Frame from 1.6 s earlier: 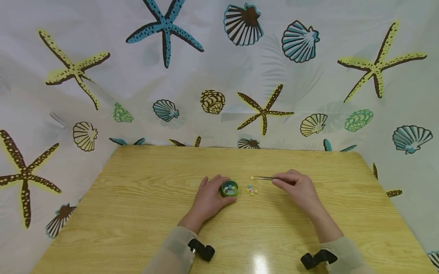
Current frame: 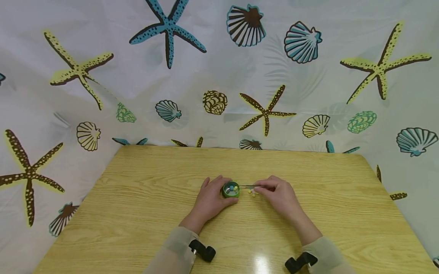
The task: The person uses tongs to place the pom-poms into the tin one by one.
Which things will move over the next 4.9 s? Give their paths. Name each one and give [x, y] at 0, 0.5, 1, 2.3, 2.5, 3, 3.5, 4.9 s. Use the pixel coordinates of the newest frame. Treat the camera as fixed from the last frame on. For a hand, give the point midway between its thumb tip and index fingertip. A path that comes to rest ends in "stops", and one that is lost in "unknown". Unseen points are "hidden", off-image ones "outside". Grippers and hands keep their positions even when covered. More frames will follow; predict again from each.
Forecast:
metal tweezers: [253, 186] [253, 186] [254, 186] [279, 187] [279, 188] [277, 190] stops
right hand: [239, 182] [238, 183] [239, 183] [260, 182] [261, 183] stops

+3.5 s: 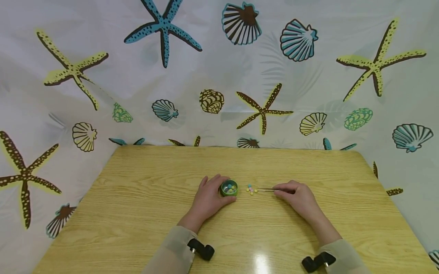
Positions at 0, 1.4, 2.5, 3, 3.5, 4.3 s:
metal tweezers: [274, 190] [273, 189] [271, 183] [265, 181] [259, 180] [251, 182]
yellow pom-pom: [256, 191] [256, 190] [253, 184] [246, 181] [239, 180] [235, 184]
right hand: [257, 185] [257, 184] [255, 179] [250, 177] [243, 177] [235, 179]

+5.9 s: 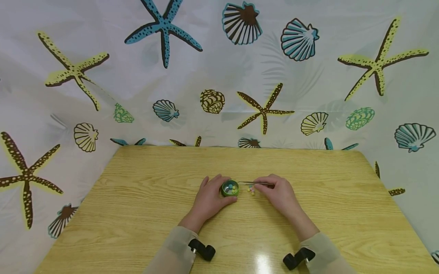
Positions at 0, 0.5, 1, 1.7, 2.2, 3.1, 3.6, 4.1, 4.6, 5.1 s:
metal tweezers: [255, 183] [265, 177] [267, 180] [267, 183] [269, 183] [270, 184] [271, 181] [271, 177] [266, 176] [260, 178]
blue pom-pom: [251, 186] [251, 186] [251, 186] [251, 186] [251, 186] [252, 185] [254, 182] [253, 176] [248, 175] [241, 178]
right hand: [239, 179] [249, 174] [251, 177] [251, 179] [252, 179] [253, 180] [254, 177] [255, 173] [250, 172] [244, 175]

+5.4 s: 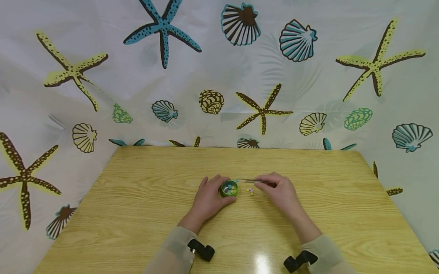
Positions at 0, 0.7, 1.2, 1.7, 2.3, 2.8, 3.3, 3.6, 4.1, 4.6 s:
metal tweezers: [254, 180] [251, 184] [250, 186] [250, 187] [258, 182] [266, 183] [272, 190] stops
right hand: [240, 177] [236, 180] [236, 182] [236, 183] [243, 179] [250, 179] [254, 185] stops

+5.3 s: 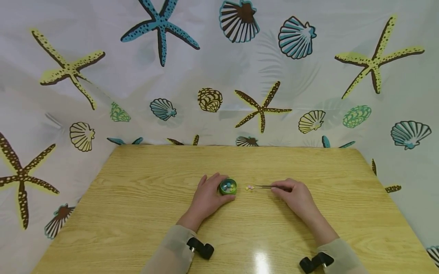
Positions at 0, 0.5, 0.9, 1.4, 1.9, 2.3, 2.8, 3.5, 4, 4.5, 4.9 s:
metal tweezers: [270, 186] [267, 180] [259, 177] [254, 177] [250, 181] [249, 182] [251, 180] [263, 180] [269, 182] stops
yellow pom-pom: [252, 187] [248, 181] [240, 178] [235, 178] [232, 183] [232, 185] stops
right hand: [255, 182] [251, 177] [244, 174] [239, 174] [235, 177] [235, 178] [236, 177] [248, 177] [253, 179] stops

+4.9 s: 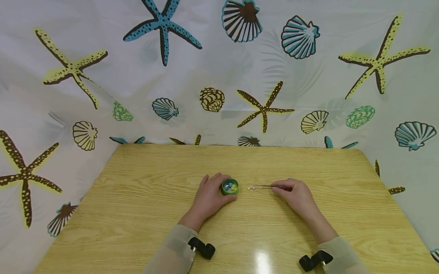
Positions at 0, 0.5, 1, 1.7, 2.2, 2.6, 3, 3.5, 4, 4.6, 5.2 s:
metal tweezers: [271, 186] [270, 187] [271, 186] [273, 182] [271, 179] [265, 175] [258, 176] [252, 182] [251, 184] [254, 181] [263, 180]
pink pom-pom: [253, 187] [253, 187] [253, 188] [255, 183] [253, 179] [247, 175] [239, 177] [234, 183] [234, 186] stops
right hand: [255, 182] [254, 182] [255, 182] [257, 178] [255, 175] [250, 173] [242, 173] [237, 178] [236, 180] [239, 177] [248, 176]

